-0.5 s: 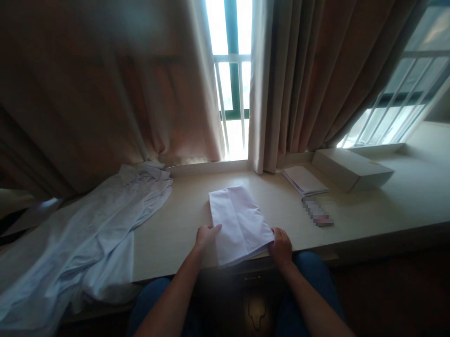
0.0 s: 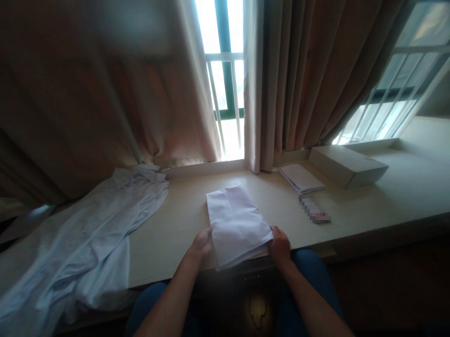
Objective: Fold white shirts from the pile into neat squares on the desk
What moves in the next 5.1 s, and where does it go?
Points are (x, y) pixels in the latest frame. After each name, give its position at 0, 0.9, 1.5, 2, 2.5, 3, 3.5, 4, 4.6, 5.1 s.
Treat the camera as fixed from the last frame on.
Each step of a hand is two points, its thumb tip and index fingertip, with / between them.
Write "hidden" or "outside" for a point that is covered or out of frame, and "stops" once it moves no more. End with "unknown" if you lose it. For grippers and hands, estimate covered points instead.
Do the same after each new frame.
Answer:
left hand: (218, 226)/(223, 224) (223, 244)/(223, 241) (210, 240)/(206, 238) (207, 249)/(201, 241) (204, 247)/(200, 240) (254, 240)/(255, 230) (259, 250)/(262, 232) (262, 249)/(262, 226) stops
right hand: (271, 234)/(269, 230) (274, 238)/(270, 233) (271, 250)/(264, 244) (270, 255)/(263, 252) (268, 254)/(262, 255) (271, 247)/(265, 248) (262, 248)/(256, 241) (240, 232)/(245, 220) (235, 219)/(243, 207) (235, 216)/(242, 202)

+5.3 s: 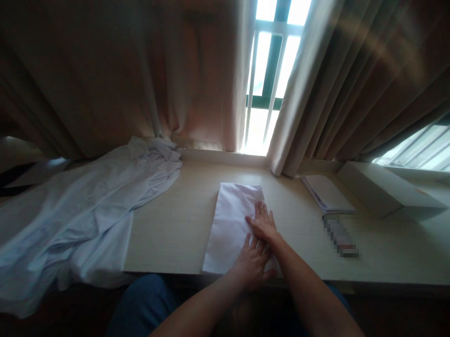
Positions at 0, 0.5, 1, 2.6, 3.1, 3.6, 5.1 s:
left hand: (279, 274)/(278, 242) (225, 195)/(219, 193) (225, 186)/(222, 186) (236, 210)/(230, 196) unknown

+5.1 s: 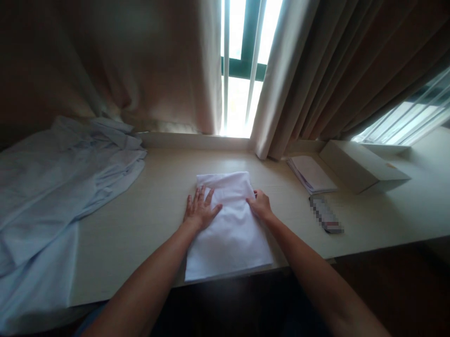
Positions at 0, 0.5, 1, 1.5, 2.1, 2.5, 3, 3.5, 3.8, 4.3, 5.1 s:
right hand: (247, 198)/(252, 192) (229, 190)/(240, 179) (230, 190)/(240, 178) (227, 190)/(239, 178) (226, 183)/(235, 174) (236, 216)/(242, 197) (245, 230)/(250, 210) unknown

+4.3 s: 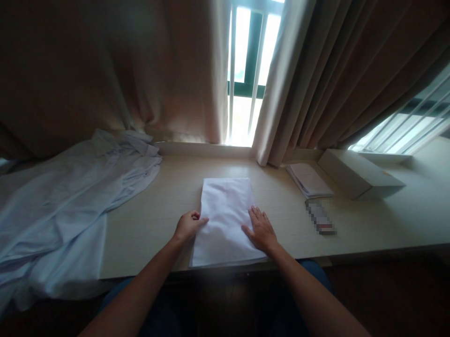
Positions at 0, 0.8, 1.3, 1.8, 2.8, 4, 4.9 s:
left hand: (209, 219)/(202, 220) (211, 221)/(213, 218) (205, 236)/(200, 234) (199, 245)/(197, 244) (219, 234)/(214, 214) (218, 235)/(213, 214) (218, 236)/(210, 214)
right hand: (244, 226)/(249, 210) (245, 225)/(249, 209) (246, 224)/(249, 210) (248, 224)/(252, 210) (230, 245)/(236, 223) (230, 190)/(240, 182) (195, 192)/(200, 183)

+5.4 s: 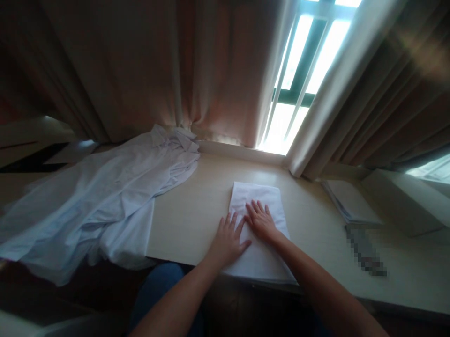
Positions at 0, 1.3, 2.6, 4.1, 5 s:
left hand: (249, 241)/(245, 218) (249, 240)/(247, 215) (250, 197)/(248, 188) (306, 277)/(312, 255) (238, 228)/(229, 222)
right hand: (245, 216)/(247, 204) (227, 217)/(232, 205) (248, 197)/(247, 188) (269, 196)/(276, 188) (313, 258)/(320, 245)

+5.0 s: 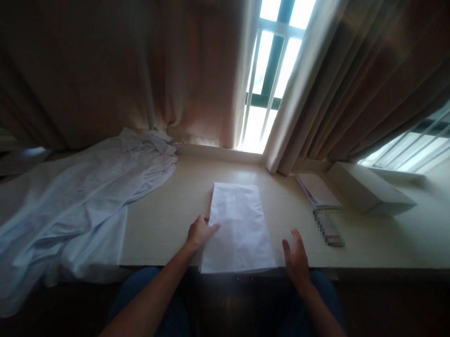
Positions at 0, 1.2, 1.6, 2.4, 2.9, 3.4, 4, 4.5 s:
left hand: (218, 225)/(209, 221) (220, 223)/(216, 226) (221, 220)/(223, 224) unknown
right hand: (285, 242)/(292, 230) (286, 246)/(288, 240) (286, 246)/(287, 241) (286, 247)/(286, 242) (286, 246)/(287, 242) (285, 247)/(287, 242) (282, 252)/(284, 242) (263, 269)/(262, 251)

